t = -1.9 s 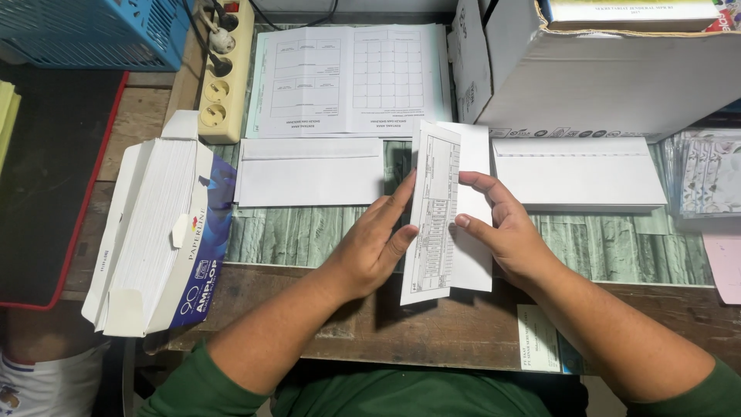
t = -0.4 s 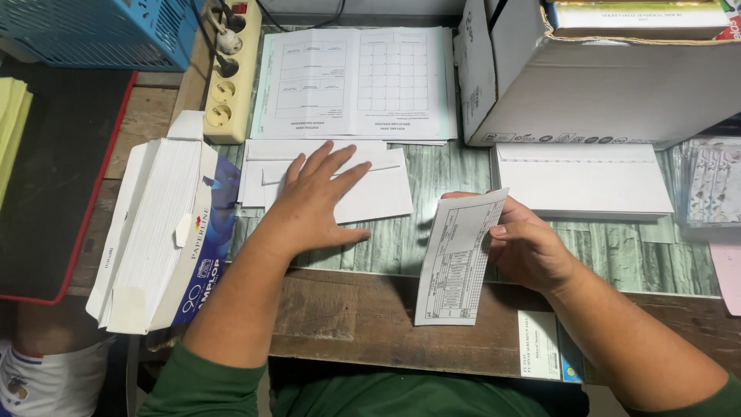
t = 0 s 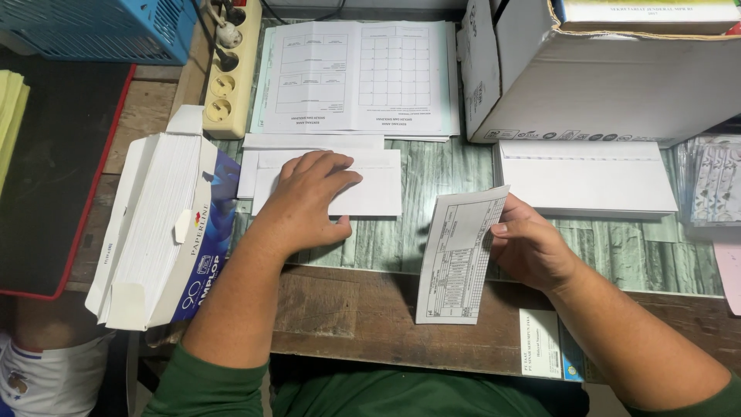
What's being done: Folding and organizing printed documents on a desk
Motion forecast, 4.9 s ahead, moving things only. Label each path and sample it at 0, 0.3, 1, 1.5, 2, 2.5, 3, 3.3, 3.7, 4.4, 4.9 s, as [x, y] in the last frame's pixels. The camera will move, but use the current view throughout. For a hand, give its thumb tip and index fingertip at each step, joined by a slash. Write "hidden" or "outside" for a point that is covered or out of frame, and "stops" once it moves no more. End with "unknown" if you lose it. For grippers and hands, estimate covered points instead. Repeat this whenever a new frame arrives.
printed grid form sheet: [461, 256] [458, 255] [458, 251] [458, 252] [457, 250] [457, 249] [454, 245] [444, 241] [451, 240] [445, 237] [436, 205]
plain white envelope: [329, 183] [328, 181] [332, 159] [328, 167] [319, 170] [318, 168] [310, 168] stops
left hand: [339, 223]/[355, 182] [345, 200]/[361, 190] [333, 208]/[342, 176] [341, 205]/[337, 173] [302, 212]/[316, 159] [281, 201]/[303, 166] [277, 205]/[289, 169] [335, 203]/[355, 165] [432, 249]/[418, 218] [414, 242]/[432, 232] [360, 202]/[372, 183]
right hand: [498, 231]/[469, 201] [495, 228]/[468, 199] [495, 225]/[468, 195] [493, 225]/[467, 197] [492, 223]/[467, 193] [493, 224]/[467, 191] [489, 225]/[469, 201] [473, 217]/[473, 200] [460, 214]/[475, 194] [467, 252]/[445, 215] [501, 224]/[487, 205]

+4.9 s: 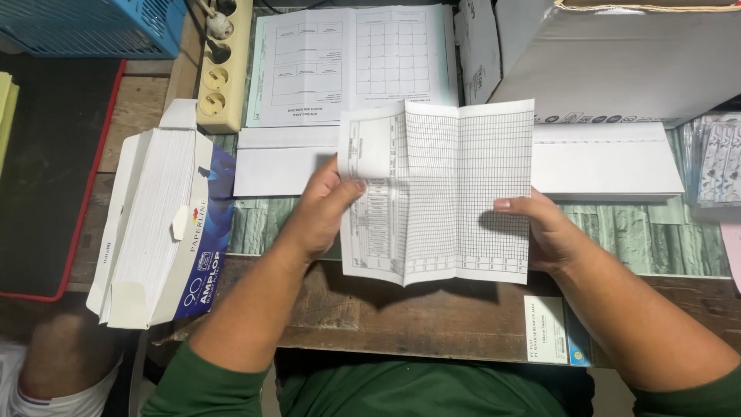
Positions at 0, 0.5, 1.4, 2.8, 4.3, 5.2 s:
printed grid form sheet: [438, 192] [442, 190] [430, 277] stops
left hand: [361, 192]/[372, 172] [339, 181]/[333, 154] [446, 317]/[434, 262] [413, 324]/[369, 246] [431, 325]/[430, 252] [419, 287]/[406, 213]
right hand: [505, 210]/[490, 192] [537, 200]/[540, 154] [453, 304]/[454, 252] [487, 315]/[520, 249] [423, 311]/[440, 250] [424, 283]/[440, 218]

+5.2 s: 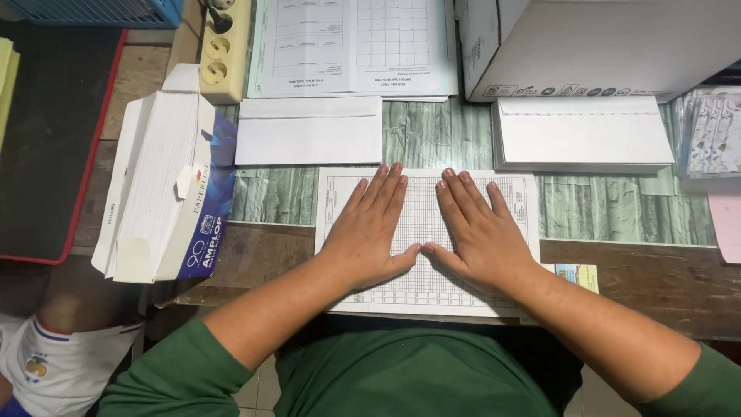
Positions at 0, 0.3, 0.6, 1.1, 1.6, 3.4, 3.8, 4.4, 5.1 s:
printed grid form sheet: [426, 241] [428, 249] [429, 248] [428, 243] [426, 242] [396, 174] outside [343, 19] [348, 27]
left hand: [417, 251]/[405, 180] [417, 263]/[399, 190] [402, 262]/[375, 185] [430, 276]/[411, 214] [412, 281]/[375, 212] [281, 127]/[270, 96] outside [265, 81]/[287, 59] [270, 83]/[284, 62]
right hand: [422, 248]/[438, 186] [433, 256]/[457, 194] [472, 248]/[497, 194] [434, 262]/[452, 213] [432, 268]/[454, 213] [554, 163]/[533, 146] outside [418, 72]/[405, 50] [396, 87]/[399, 53]

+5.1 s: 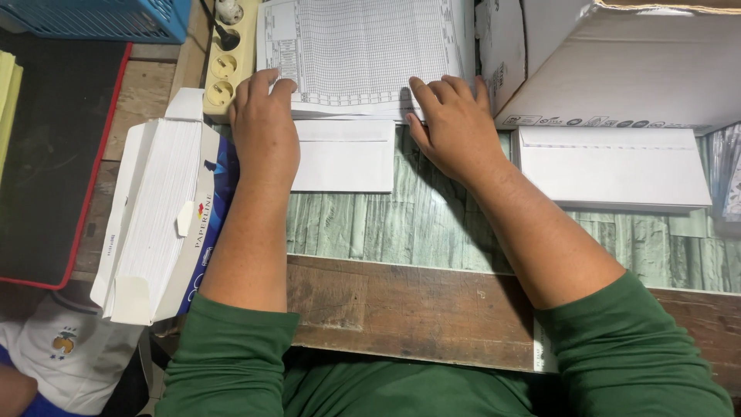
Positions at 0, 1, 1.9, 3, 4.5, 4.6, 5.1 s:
white envelope with patterned flap: [611, 166] [611, 166] [613, 170] [474, 190] [481, 189] [479, 190] [502, 180]
printed four-panel form sheet: hidden hidden hidden hidden hidden [432, 142] [408, 167]
left hand: [278, 107]/[293, 85] [330, 117]/[319, 97] [340, 160]/[363, 137] [422, 215]/[425, 160] [436, 218]/[425, 181] [441, 223]/[426, 179] [387, 166]/[394, 148]
right hand: [411, 116]/[415, 80] [407, 126]/[407, 100] [585, 213]/[581, 178] [522, 217]/[548, 186] [487, 229]/[479, 205] [488, 225]/[480, 202] [525, 202]/[569, 141]

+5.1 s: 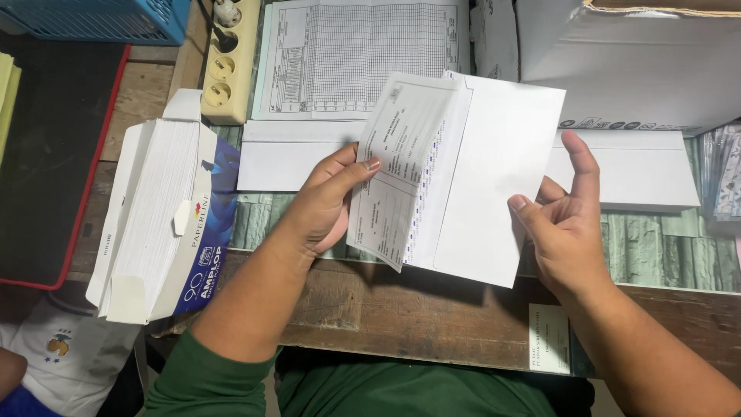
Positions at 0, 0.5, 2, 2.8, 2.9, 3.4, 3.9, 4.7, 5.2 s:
white envelope with patterned flap: [492, 180] [477, 131] [315, 152] [301, 198] stops
printed four-panel form sheet: [401, 168] [449, 215] [475, 255] [469, 225] [471, 233] [450, 224] [452, 213] [446, 188] [447, 259]
left hand: [379, 166]/[387, 149] [427, 215]/[439, 212] [325, 198]/[337, 158] [438, 234]/[430, 196] [445, 244]/[435, 204] [438, 228]/[445, 219] [410, 224]/[426, 217] [378, 164]/[382, 144] [328, 242]/[316, 199]
right hand: [515, 202]/[557, 142] [498, 209]/[477, 189] [498, 237]/[456, 213] [471, 218]/[483, 198] [474, 218]/[490, 197] [491, 230]/[482, 206] [499, 228]/[479, 203] [511, 203]/[505, 172] [568, 262]/[567, 214]

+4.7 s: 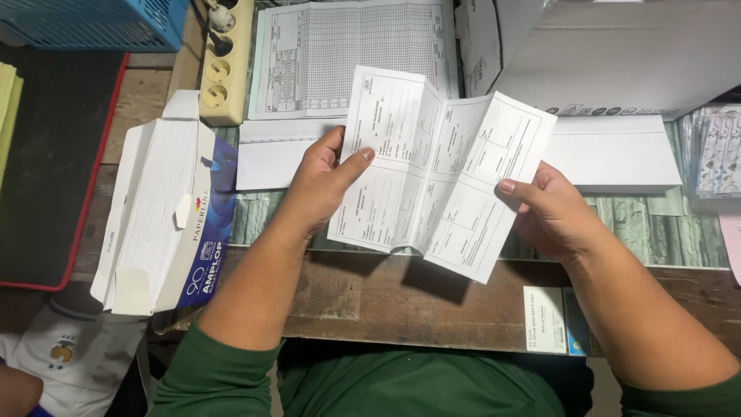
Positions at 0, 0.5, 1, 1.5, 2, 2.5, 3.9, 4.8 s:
printed four-panel form sheet: [438, 174] [441, 242] [433, 277] [435, 273] stops
left hand: [371, 152]/[375, 135] [326, 228]/[313, 189] [394, 272]/[384, 220] [442, 318]/[439, 237] [416, 319]/[403, 224] [395, 306]/[389, 232] [433, 288]/[422, 208] [421, 314]/[395, 242]
right hand: [500, 186]/[494, 158] [558, 240]/[555, 195] [511, 267]/[535, 215] [434, 306]/[436, 228] [451, 305]/[464, 227] [479, 293]/[485, 238] [447, 277]/[457, 212] [459, 299]/[492, 240]

